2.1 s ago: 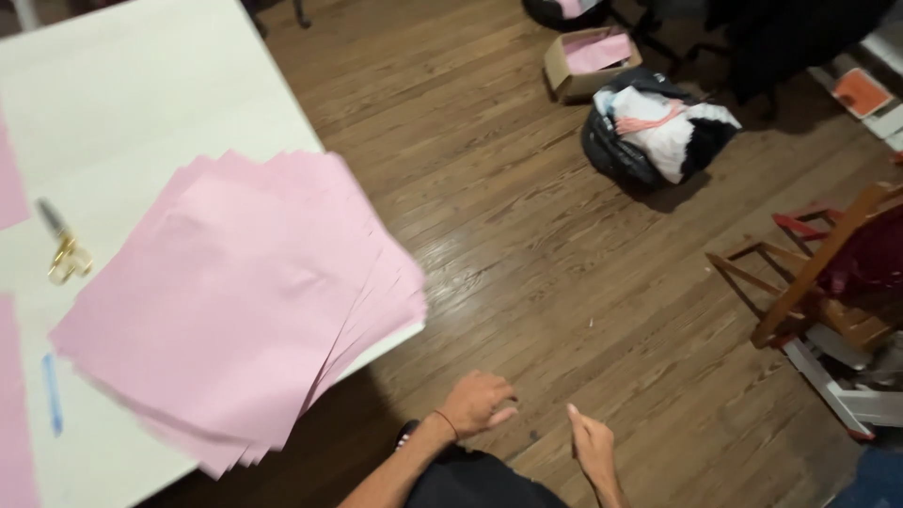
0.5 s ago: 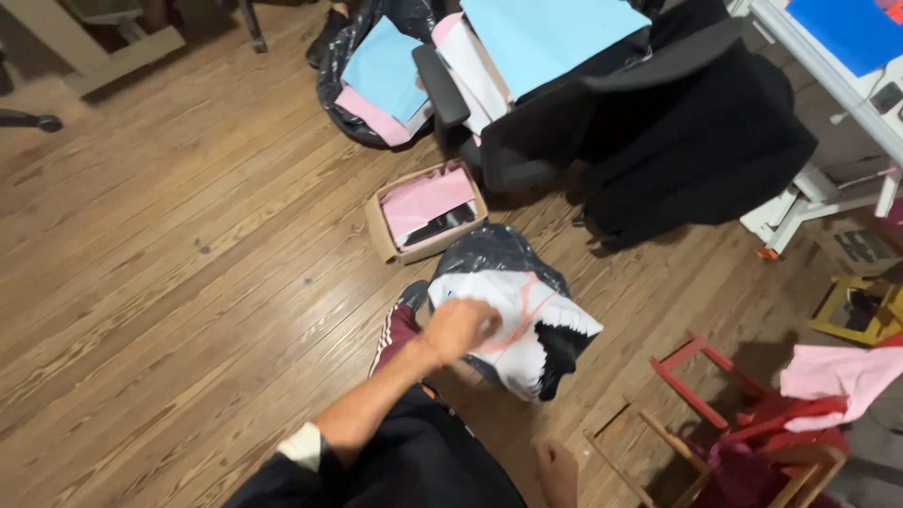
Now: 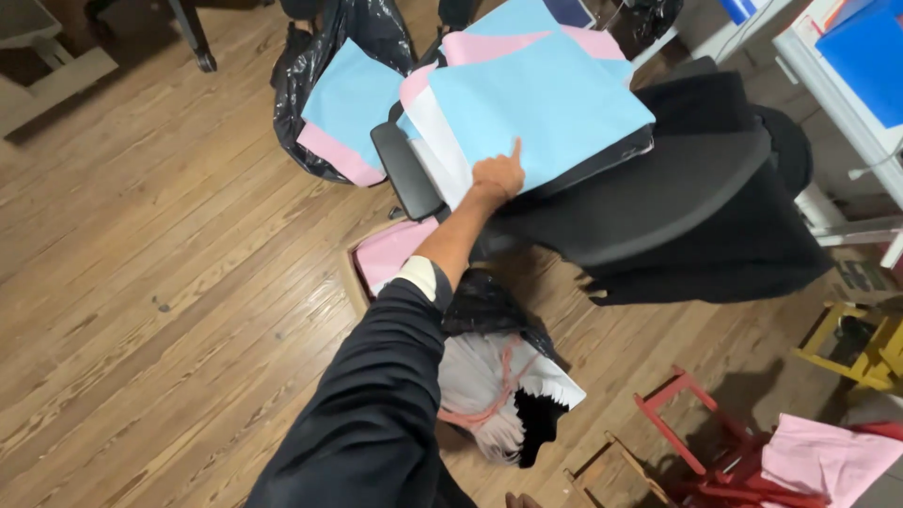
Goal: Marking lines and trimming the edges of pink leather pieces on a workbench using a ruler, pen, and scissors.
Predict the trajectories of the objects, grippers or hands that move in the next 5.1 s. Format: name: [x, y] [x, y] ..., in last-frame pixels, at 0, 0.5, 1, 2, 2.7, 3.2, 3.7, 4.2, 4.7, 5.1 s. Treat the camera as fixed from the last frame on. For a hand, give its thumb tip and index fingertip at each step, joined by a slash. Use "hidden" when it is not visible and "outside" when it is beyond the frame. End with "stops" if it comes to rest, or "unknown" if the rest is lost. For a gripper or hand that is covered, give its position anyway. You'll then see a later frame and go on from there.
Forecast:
left hand: [515, 170]/[514, 137] [452, 263]/[446, 240] outside outside outside outside outside outside outside outside

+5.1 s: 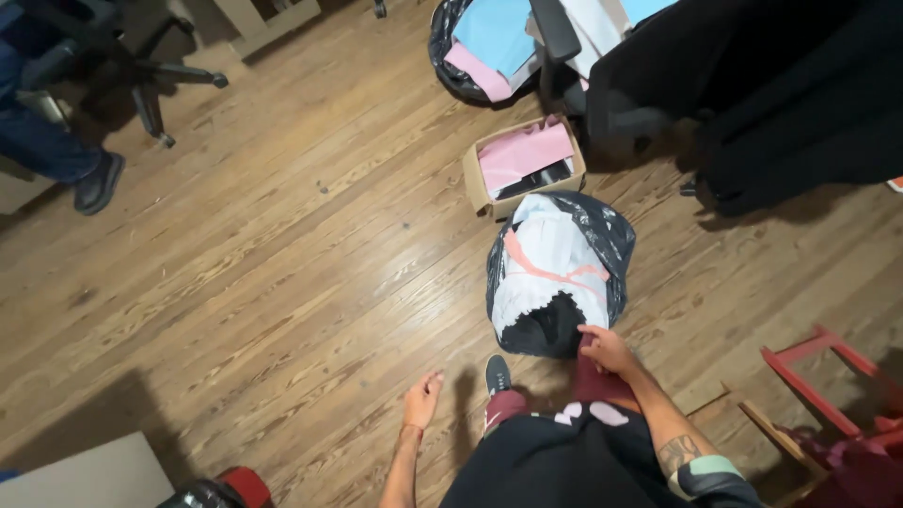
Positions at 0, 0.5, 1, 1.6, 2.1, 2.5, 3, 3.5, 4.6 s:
stack of pink leather sheets: hidden hidden hidden hidden hidden outside outside outside [102, 491]
left hand: [440, 375]/[438, 367] [418, 444]/[419, 446] [475, 276]/[464, 263] [577, 307]/[546, 286] [525, 303]/[514, 289] [483, 301]/[474, 245] [491, 359]/[521, 230] [367, 418]/[379, 326] outside
right hand: [582, 349]/[576, 327] [602, 346]/[594, 322] [693, 419]/[695, 400] [655, 315]/[632, 289] [619, 238]/[582, 216] [720, 322]/[659, 184] [765, 365]/[675, 199] outside/[378, 429] [232, 414]/[241, 415]

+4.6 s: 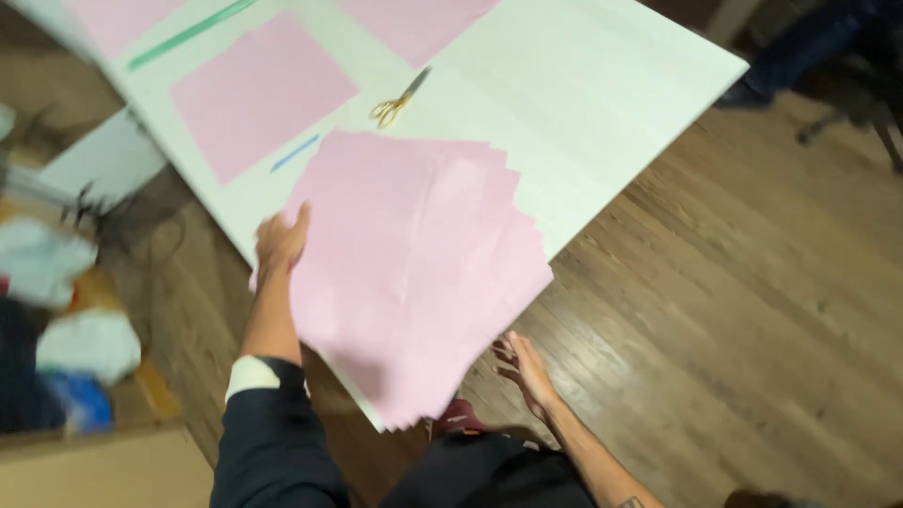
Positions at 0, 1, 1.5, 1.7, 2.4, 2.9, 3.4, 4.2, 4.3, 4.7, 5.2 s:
stack of pink leather sheets: [402, 268] [409, 235] [432, 234] [495, 271] [717, 313] [845, 338] [889, 353] [884, 318] stops
left hand: [309, 207]/[281, 215] [346, 196]/[309, 160] [352, 204]/[349, 180] unknown
right hand: [513, 336]/[500, 334] [455, 308]/[483, 302] [481, 305]/[496, 290] [527, 341]/[551, 311] [735, 413]/[749, 403] [810, 374]/[813, 383] outside [796, 347]/[770, 358] [754, 350]/[731, 359] [733, 368]/[721, 366] outside

